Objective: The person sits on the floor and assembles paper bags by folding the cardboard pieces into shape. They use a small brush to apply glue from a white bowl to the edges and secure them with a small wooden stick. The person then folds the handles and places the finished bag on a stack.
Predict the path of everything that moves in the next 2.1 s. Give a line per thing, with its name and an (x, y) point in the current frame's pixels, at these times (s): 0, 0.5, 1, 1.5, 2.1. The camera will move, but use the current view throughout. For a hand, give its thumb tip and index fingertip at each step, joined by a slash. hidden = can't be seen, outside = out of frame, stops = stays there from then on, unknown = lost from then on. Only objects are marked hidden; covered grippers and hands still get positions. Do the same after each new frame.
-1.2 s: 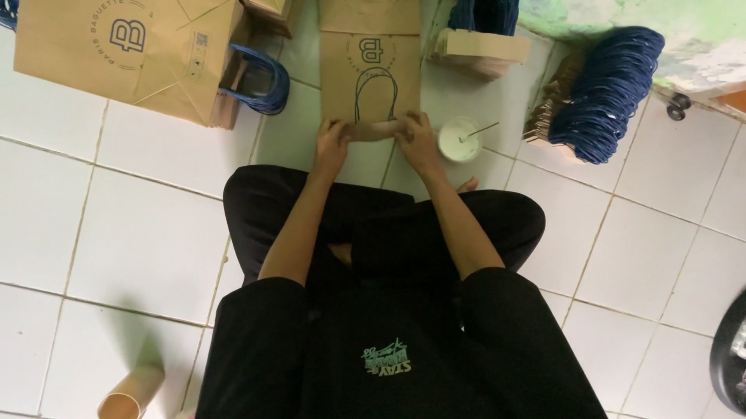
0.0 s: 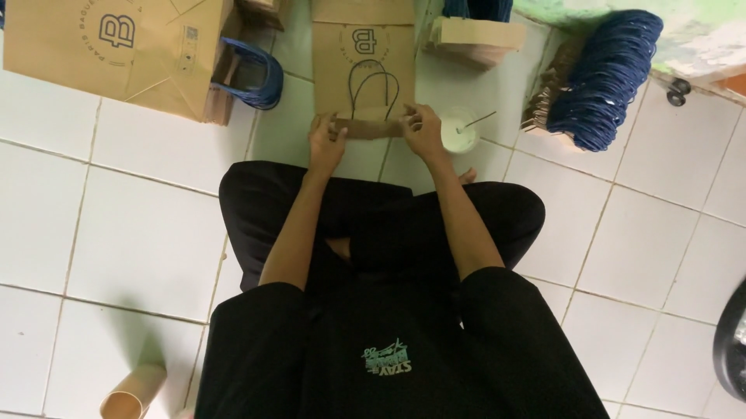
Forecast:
left hand: (344, 128)/(338, 113) (350, 127)/(344, 119) (350, 125)/(352, 123) (350, 128)/(350, 116) (352, 132)/(345, 125)
right hand: (399, 119)/(404, 105) (388, 124)/(392, 111) (390, 125)/(390, 120) (392, 126)/(391, 115) (398, 126)/(410, 109)

